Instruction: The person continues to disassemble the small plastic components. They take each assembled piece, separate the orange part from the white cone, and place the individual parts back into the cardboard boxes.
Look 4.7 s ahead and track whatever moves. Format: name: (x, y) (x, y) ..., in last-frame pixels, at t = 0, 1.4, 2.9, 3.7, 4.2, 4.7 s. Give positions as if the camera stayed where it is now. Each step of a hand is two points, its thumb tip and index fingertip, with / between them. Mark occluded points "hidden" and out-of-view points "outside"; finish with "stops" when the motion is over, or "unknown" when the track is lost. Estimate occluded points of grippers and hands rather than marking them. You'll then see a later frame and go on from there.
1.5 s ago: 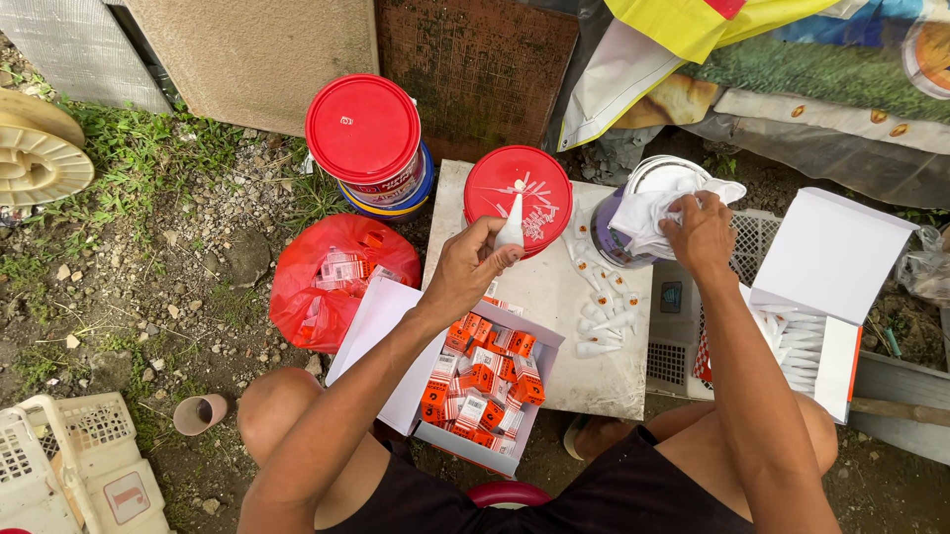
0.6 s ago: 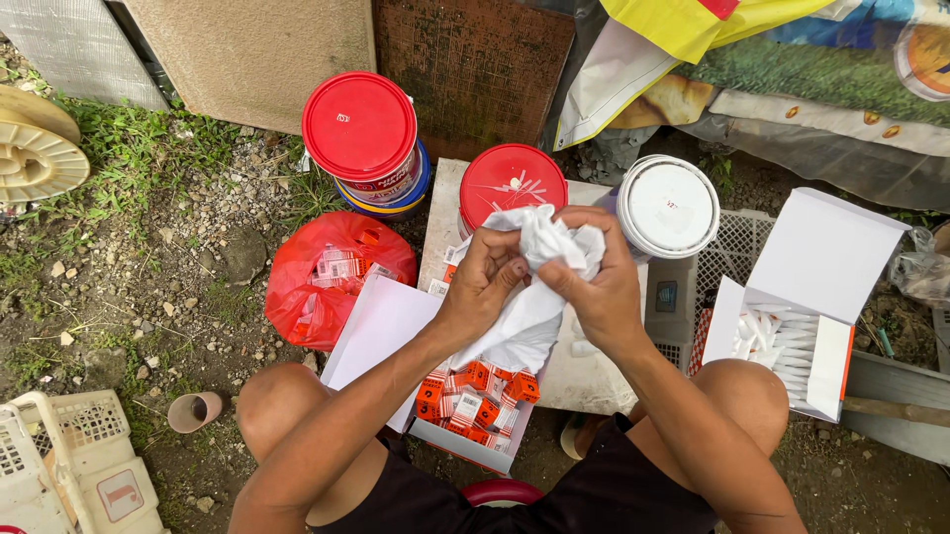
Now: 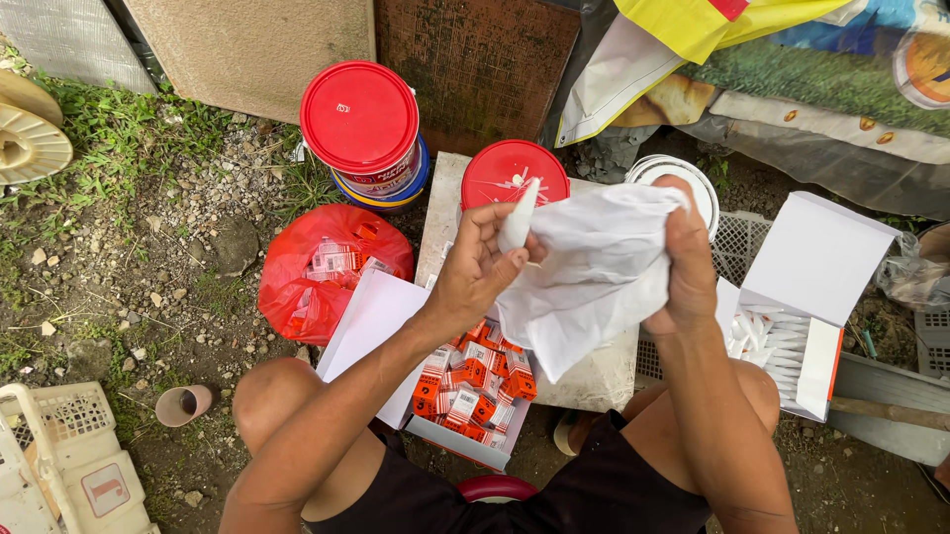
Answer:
white wiping cloth: (594, 270) (549, 256) (563, 258) (560, 254) (553, 251) (548, 248)
left hand: (523, 253)/(516, 209) (513, 248)/(534, 225) (527, 266)/(536, 251) (531, 252)/(537, 227) (526, 243)/(529, 211) (511, 227)/(525, 194)
right hand: (673, 212)/(654, 186) (541, 269)/(553, 220) (540, 260)/(552, 239) (537, 259)/(553, 231) (529, 250)/(545, 231) (531, 246)/(545, 232)

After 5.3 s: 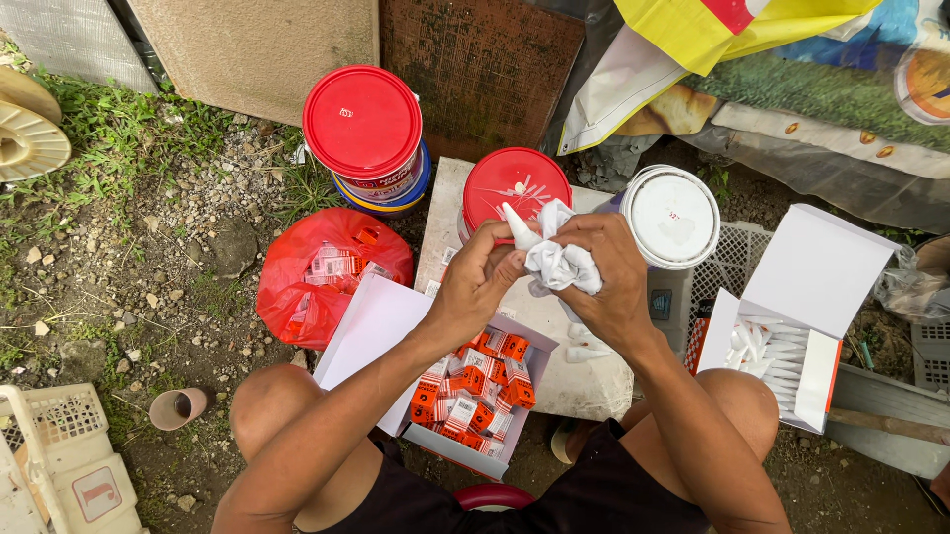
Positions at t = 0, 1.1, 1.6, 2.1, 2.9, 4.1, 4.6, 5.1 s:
small white glue bottle: (521, 230) (523, 231) (544, 259) (534, 270) (521, 250) (595, 263) (645, 275) outside
white wiping cloth: (560, 258) (721, 204) (606, 260) (585, 272) (679, 232) stops
left hand: (520, 253)/(534, 227) (520, 248)/(528, 239) (522, 267)/(543, 252) (549, 281)/(552, 256) (524, 260)/(522, 236) (434, 259)/(451, 241) (439, 255)/(451, 245) (469, 299)/(482, 264)
right hand: (540, 262)/(552, 240) (714, 193)/(752, 171) (583, 262)/(582, 238) (564, 275)/(567, 254) (571, 251)/(578, 216) (630, 242)/(619, 240) (681, 233)/(660, 247) (778, 522)/outside

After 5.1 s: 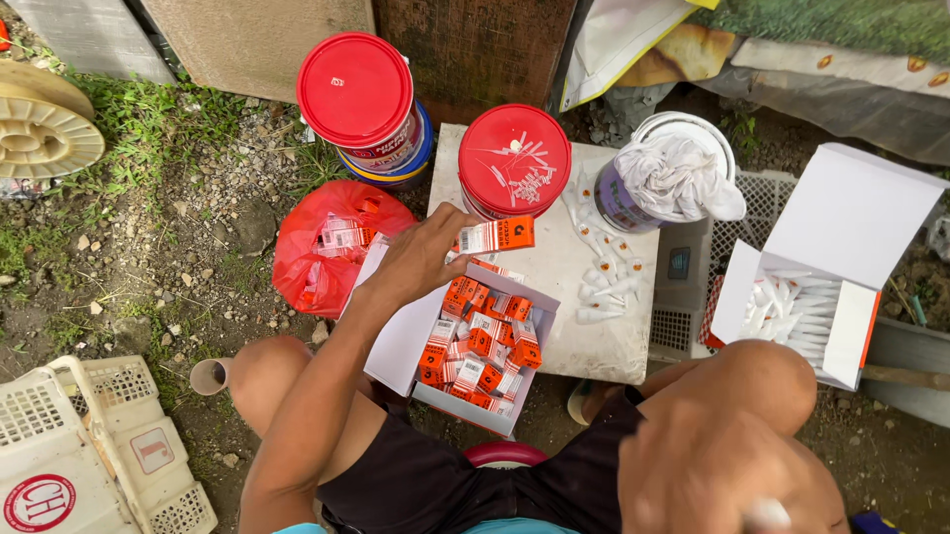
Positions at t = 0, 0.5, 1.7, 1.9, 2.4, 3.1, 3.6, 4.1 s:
small white glue bottle: (767, 515) hidden (574, 252) (570, 251) (546, 269) (559, 266) (563, 278) (566, 278)
small orange and white carton: (494, 236) (522, 234) (511, 243) (515, 251) (515, 271) (507, 246) (511, 247) (507, 239)
left hand: (464, 261)/(476, 226) (491, 259)/(495, 218) (519, 254)/(503, 225) (522, 261)/(506, 238) (514, 273)/(513, 250) (516, 257)/(525, 225) (513, 257)/(531, 233) (511, 250)/(520, 220)
right hand: (708, 434)/(684, 458) (802, 474)/(739, 459) (525, 260)/(538, 240) (523, 265)/(536, 243) (519, 285)/(530, 267) (525, 255)/(525, 247) stops

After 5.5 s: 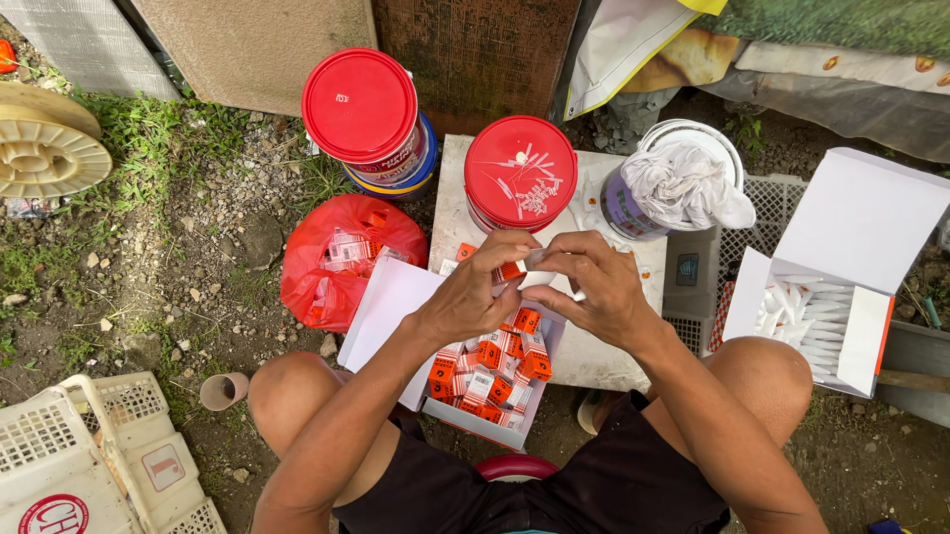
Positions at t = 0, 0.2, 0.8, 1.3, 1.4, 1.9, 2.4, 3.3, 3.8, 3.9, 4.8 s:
small white glue bottle: hidden (590, 300) (586, 291) (621, 246) (619, 248) (602, 280) (560, 298) hidden hidden hidden hidden
small orange and white carton: (512, 270) (521, 270) (513, 275) (519, 247) (521, 250) (543, 263) (537, 269) (498, 221) (479, 215) (473, 213) (495, 222)
left hand: (526, 279)/(527, 255) (522, 299)/(519, 248) (528, 293)/(527, 245) (514, 265)/(530, 218) (517, 268)/(532, 220) (540, 277)/(556, 234) (543, 285)/(553, 248) (495, 234)/(500, 195) (477, 231)/(479, 192) (472, 227)/(474, 187) (493, 239)/(497, 198)
right hand: (525, 286)/(538, 262) (532, 289)/(554, 273) (533, 301)/(553, 263) (623, 245)/(628, 202) (618, 257)/(621, 216) (582, 288)/(596, 262) (534, 298)/(541, 277) (564, 174)/(562, 165) (538, 151)/(528, 140) (524, 157)/(517, 144) (551, 173)/(555, 160)

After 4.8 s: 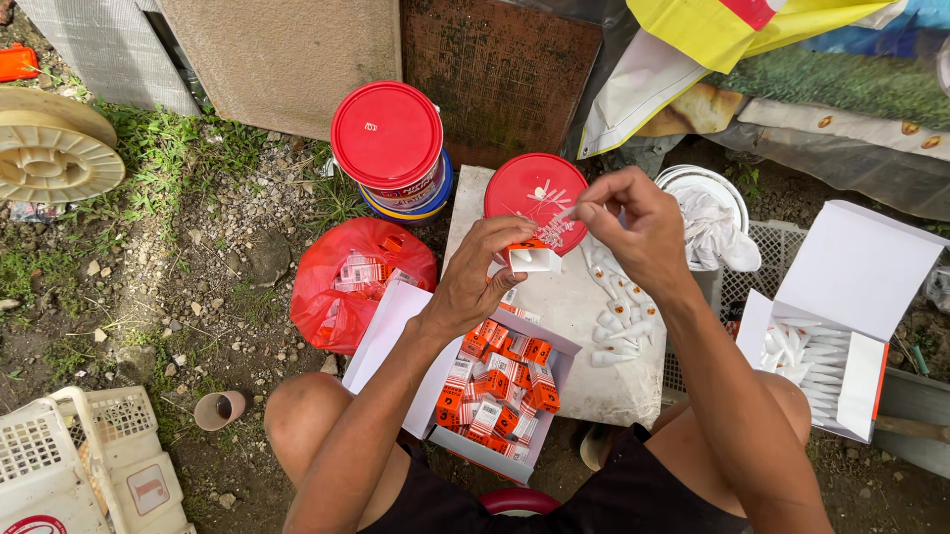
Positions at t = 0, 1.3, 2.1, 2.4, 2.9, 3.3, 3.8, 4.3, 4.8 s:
left hand: (528, 271)/(533, 232) (537, 264)/(540, 226) (541, 263)/(546, 228) (541, 261)/(546, 228) (544, 275)/(552, 240) (547, 273)/(555, 240) (532, 259)/(539, 225) (529, 263)/(533, 230) (532, 269)/(540, 233)
right hand: (583, 211)/(586, 199) (565, 259)/(562, 243) (571, 255)/(572, 263) (568, 256)/(573, 259) (554, 272)/(558, 271) (554, 273)/(558, 269) (600, 226)/(605, 214) (562, 240)/(559, 230) (562, 233)/(565, 227)

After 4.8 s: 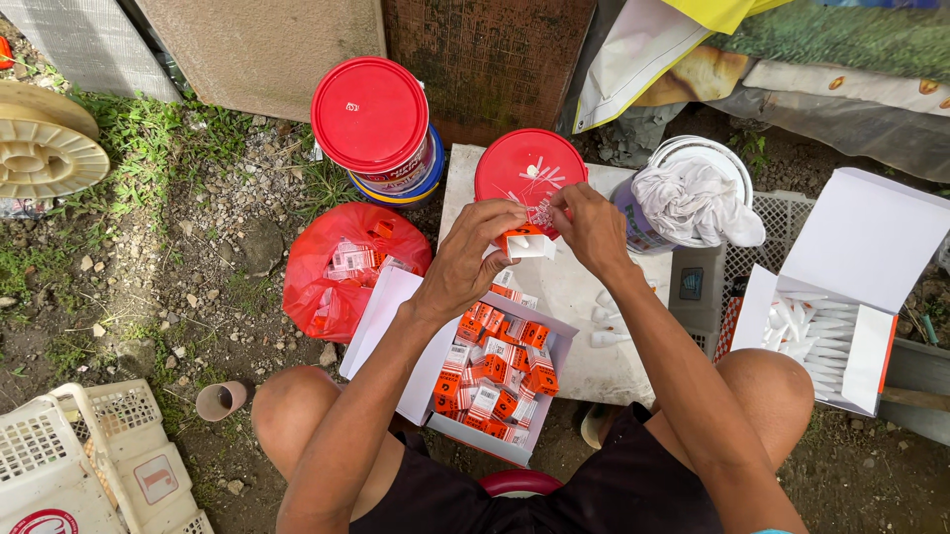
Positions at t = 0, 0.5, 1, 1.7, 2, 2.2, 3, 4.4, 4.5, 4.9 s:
small orange and white carton: (524, 242) (532, 253) (523, 234) (539, 236) (541, 236) (544, 244) (549, 250) (529, 271) (528, 271) (521, 273)
left hand: (520, 256)/(527, 217) (542, 265)/(549, 231) (519, 250)/(525, 213) (534, 260)/(515, 196) (529, 257)/(523, 205) (531, 264)/(534, 222) (536, 273)/(535, 241) (535, 286)/(543, 246) (533, 286)/(540, 247) (525, 289)/(531, 253)
right hand: (555, 214)/(558, 207) (538, 260)/(541, 247) (552, 259)/(556, 221) (548, 233)/(548, 211) (551, 231)/(548, 215) (551, 241)/(548, 227) (559, 243)/(563, 217) (550, 251)/(546, 246) (551, 248)/(546, 243) (540, 250)/(539, 248)

